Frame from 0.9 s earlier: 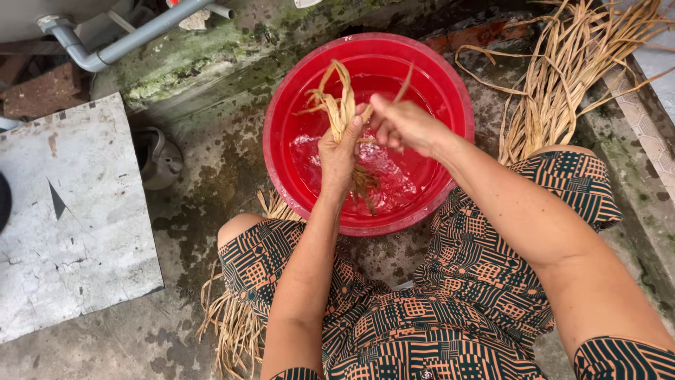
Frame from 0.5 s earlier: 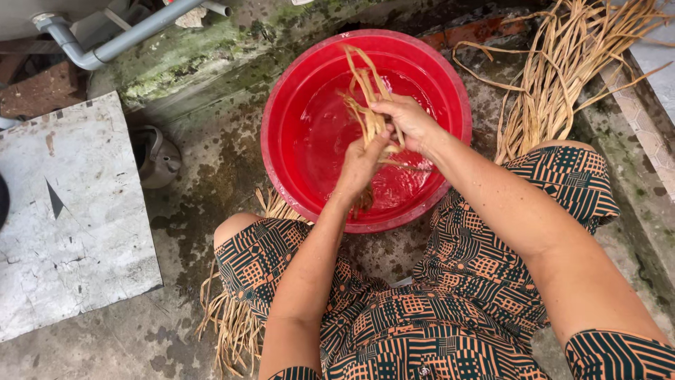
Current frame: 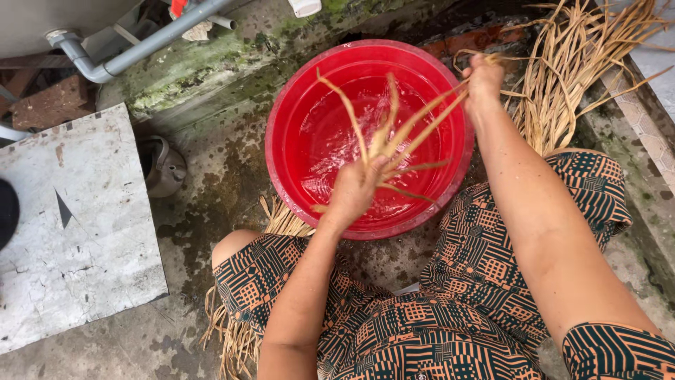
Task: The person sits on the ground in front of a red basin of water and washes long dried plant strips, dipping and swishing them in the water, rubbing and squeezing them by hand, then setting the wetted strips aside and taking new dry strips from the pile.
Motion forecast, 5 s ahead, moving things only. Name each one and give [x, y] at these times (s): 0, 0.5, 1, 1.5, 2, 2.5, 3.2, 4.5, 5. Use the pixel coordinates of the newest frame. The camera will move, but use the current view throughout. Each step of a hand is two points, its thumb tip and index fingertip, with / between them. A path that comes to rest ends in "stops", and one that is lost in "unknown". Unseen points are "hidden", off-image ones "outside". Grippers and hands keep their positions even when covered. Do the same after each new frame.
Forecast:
bunch of dried plant strips: [384, 148] [375, 143] [371, 139] [398, 155] [325, 135] [370, 110] [377, 105] [376, 122] [377, 133]
left hand: [380, 158]/[385, 168] [395, 159]/[391, 164] [370, 152]/[376, 160] [405, 165]/[400, 167] [318, 118]/[326, 109] [350, 118]/[340, 108] [384, 139]/[390, 144] [375, 150]/[388, 170] [384, 164]/[395, 170]
right hand: [474, 48]/[471, 53] [373, 132]/[378, 113] [444, 70]/[437, 81] [389, 125]/[386, 108] [379, 113]/[379, 92] [367, 126]/[360, 127] [378, 110]/[380, 114] [366, 133]/[364, 137] [423, 84]/[393, 96]

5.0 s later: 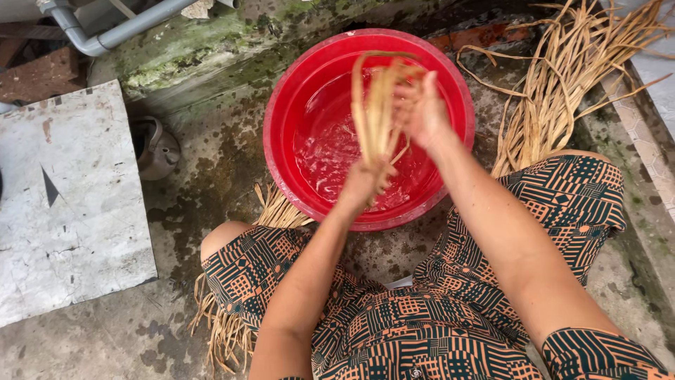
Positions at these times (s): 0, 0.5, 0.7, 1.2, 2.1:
bunch of dried plant strips: [377, 125] [402, 144] [389, 130] [416, 153] [357, 140]
left hand: [382, 157]/[392, 164] [408, 174]/[399, 174] [386, 161]/[390, 164] [421, 180]/[420, 194] [376, 178]/[374, 185]
right hand: [426, 78]/[394, 89] [385, 112]/[383, 113] [401, 94]/[382, 106] [402, 91]/[397, 97] [356, 172]/[362, 176]

